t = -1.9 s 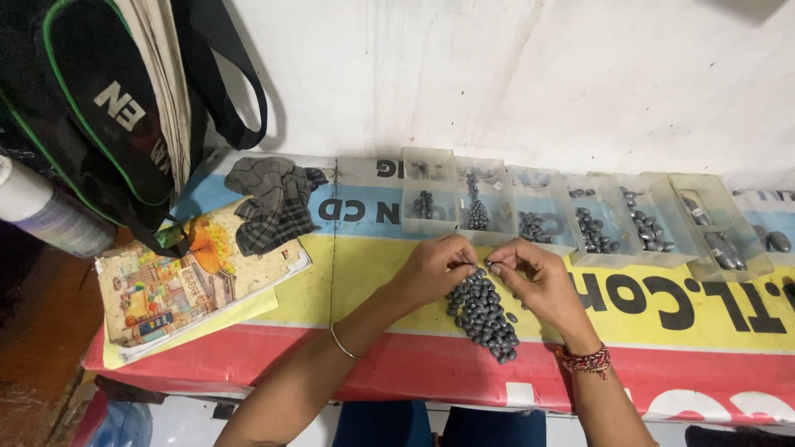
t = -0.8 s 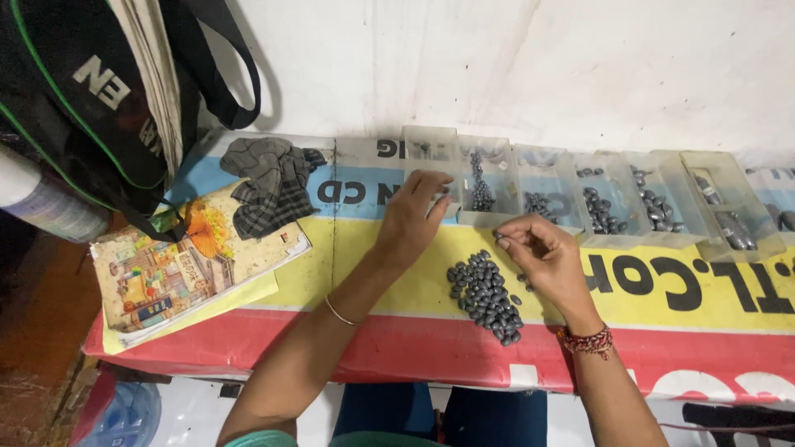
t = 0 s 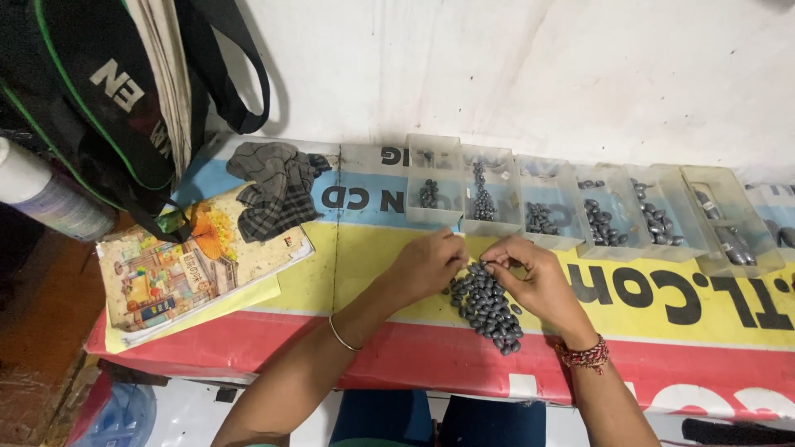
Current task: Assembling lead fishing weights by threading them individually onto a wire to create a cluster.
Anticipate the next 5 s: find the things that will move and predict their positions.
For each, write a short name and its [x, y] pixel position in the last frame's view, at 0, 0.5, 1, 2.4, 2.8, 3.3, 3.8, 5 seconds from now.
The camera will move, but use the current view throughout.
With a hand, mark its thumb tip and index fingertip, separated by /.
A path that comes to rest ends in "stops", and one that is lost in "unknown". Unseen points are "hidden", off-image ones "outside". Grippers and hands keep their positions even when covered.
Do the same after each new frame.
small grey oval lead weight: [486, 264] [493, 257] [494, 254] [510, 239] [500, 247] stops
small grey oval lead weight: hidden hidden hidden hidden [471, 265] [487, 253] hidden hidden
left hand: [462, 266]/[458, 261] [481, 252]/[484, 245] [483, 250]/[485, 242] [450, 212]/[453, 207] [467, 270]/[467, 265] [481, 251]/[489, 244] [480, 248]/[480, 237] [485, 255]/[486, 245]
right hand: [485, 266]/[478, 254] [492, 258]/[489, 247] [498, 258]/[497, 249] [508, 247]/[510, 236] [499, 252]/[500, 240] [498, 258]/[494, 244] [490, 256]/[491, 245] [498, 257]/[495, 246]

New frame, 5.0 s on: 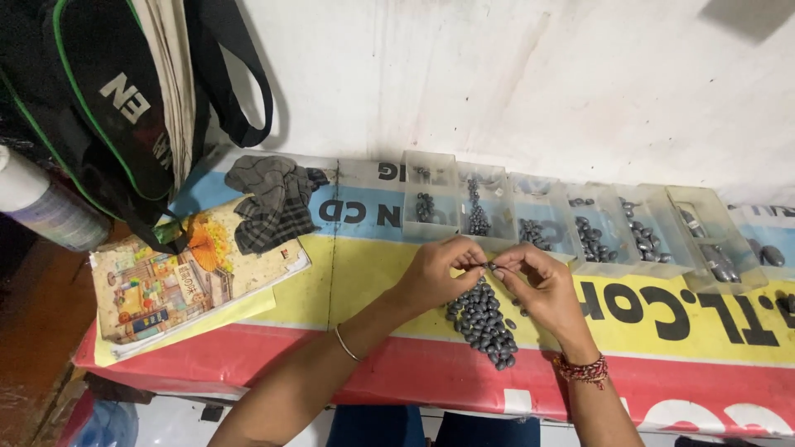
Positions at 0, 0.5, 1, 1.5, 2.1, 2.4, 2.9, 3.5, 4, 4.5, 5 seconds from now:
small grey oval lead weight: hidden hidden hidden [485, 264] [458, 231] hidden hidden hidden hidden hidden hidden
small grey oval lead weight: hidden hidden hidden hidden hidden [424, 328] [424, 328] [424, 328] [424, 328] [449, 297] [479, 262]
left hand: [482, 270]/[483, 260] [455, 234]/[458, 228] [478, 283]/[478, 280] [485, 264]/[486, 258] [462, 236]/[467, 225] [483, 278]/[478, 278] [477, 264]/[479, 253] [479, 269]/[478, 262] [441, 302]/[442, 290] [434, 339]/[427, 332] [476, 267]/[479, 258]

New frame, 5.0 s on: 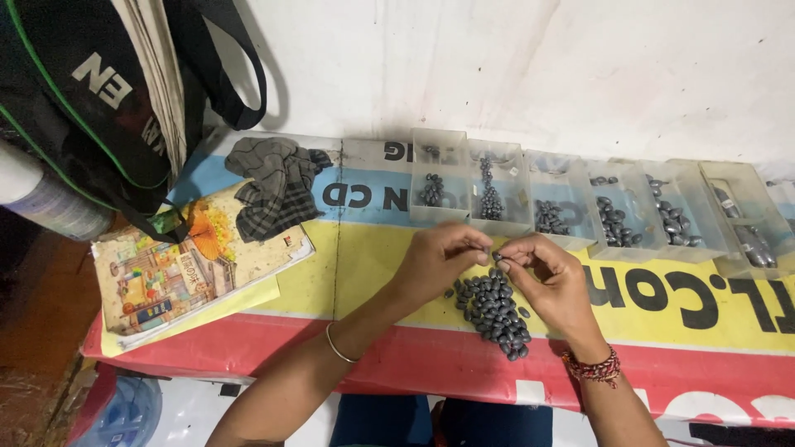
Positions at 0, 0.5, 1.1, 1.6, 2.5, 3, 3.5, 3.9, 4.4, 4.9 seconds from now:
left hand: [487, 256]/[489, 247] [491, 258]/[496, 247] [447, 299]/[446, 288] [481, 271]/[482, 264] [484, 267]/[488, 262] [488, 255]/[494, 249] [492, 264]/[495, 257] [458, 206]/[455, 207] [460, 276]/[463, 275] [491, 257]/[492, 257]
right hand: [498, 265]/[499, 251] [500, 266]/[501, 256] [515, 264]/[511, 253] [491, 274]/[488, 263] [497, 269]/[494, 261] [505, 268]/[504, 258] [501, 267]/[500, 259] [509, 256]/[510, 249] [505, 264]/[504, 255] [499, 268]/[496, 258]

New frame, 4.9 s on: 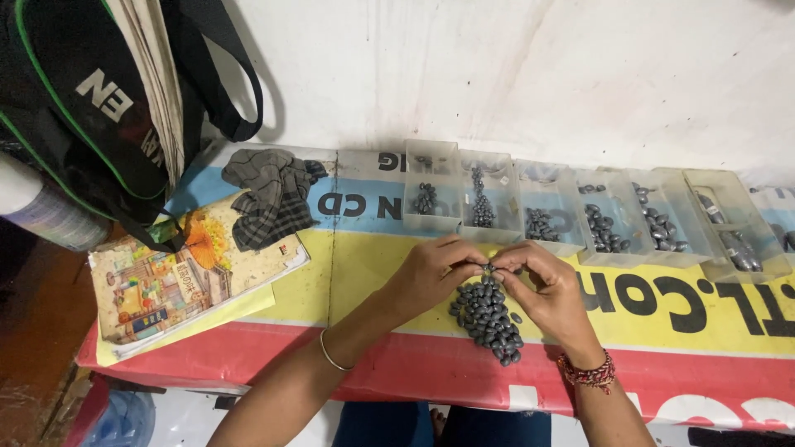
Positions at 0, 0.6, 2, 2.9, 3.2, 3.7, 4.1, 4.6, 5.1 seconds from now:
small grey oval lead weight: [492, 268] [497, 260] [493, 263] [513, 250] [506, 262] [494, 277] [494, 270] [503, 257] [501, 260]
small grey oval lead weight: hidden hidden hidden hidden hidden hidden [486, 269] [441, 213] hidden
left hand: [483, 261]/[484, 261] [448, 233]/[448, 228] [482, 261]/[488, 251] [434, 228]/[435, 231] [467, 261]/[467, 263] [457, 290]/[461, 283] [482, 272]/[486, 264] [442, 217]/[444, 207] [464, 286]/[464, 282]
right hand: [491, 272]/[488, 262] [497, 260]/[494, 254] [493, 266]/[493, 257] [513, 250]/[513, 244] [505, 267]/[503, 255] [501, 279]/[496, 271] [495, 275]/[490, 265] [502, 261]/[501, 251] [500, 263]/[499, 254]

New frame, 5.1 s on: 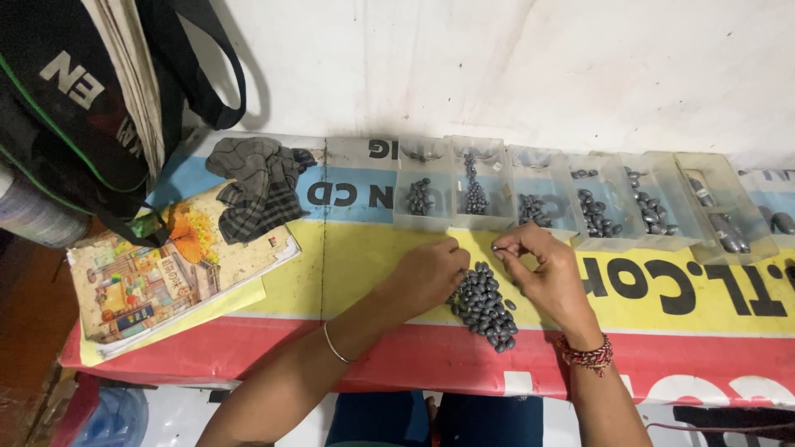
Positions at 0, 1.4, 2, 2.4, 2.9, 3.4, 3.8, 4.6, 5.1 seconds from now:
small grey oval lead weight: hidden hidden hidden hidden hidden [484, 249] [448, 218] hidden hidden
left hand: [458, 275]/[458, 271] [473, 253]/[475, 235] [477, 253]/[480, 250] [445, 215]/[447, 201] [474, 264]/[471, 262] [483, 249]/[485, 241] [456, 213]/[458, 208] [482, 246]/[482, 241] [482, 247]/[483, 239]
right hand: [495, 252]/[493, 242] [487, 259]/[484, 248] [485, 261]/[485, 251] [507, 245]/[508, 233] [497, 253]/[493, 239] stops

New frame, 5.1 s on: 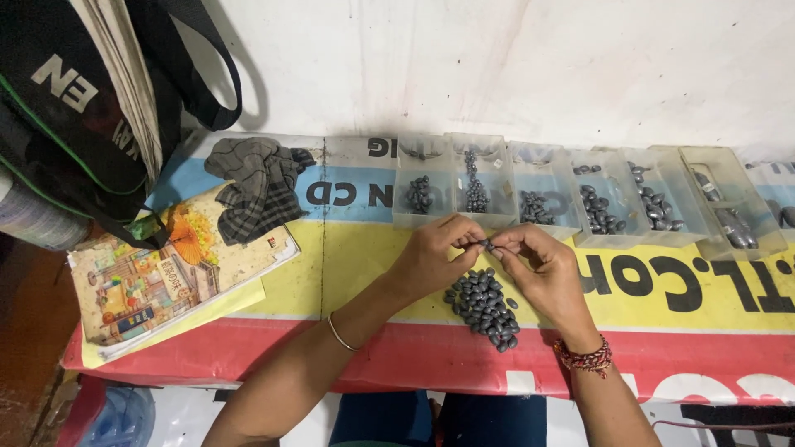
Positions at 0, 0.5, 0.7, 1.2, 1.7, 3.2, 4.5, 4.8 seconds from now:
small grey oval lead weight: [489, 246] [508, 235] [509, 235] [500, 247] [500, 246] [508, 242] [500, 244] [498, 247]
left hand: [481, 245]/[482, 237] [436, 202]/[434, 190] [461, 247]/[464, 241] [472, 264]/[472, 260] [464, 259]/[465, 251] [464, 279]/[464, 276] [447, 245]/[451, 233] [458, 284]/[459, 284]
right hand: [489, 253]/[488, 240] [511, 244]/[510, 235] [509, 242]/[510, 229] [499, 253]/[496, 239] [500, 251]/[497, 239] [510, 245]/[509, 234] [501, 248]/[501, 238] [497, 250]/[499, 242]

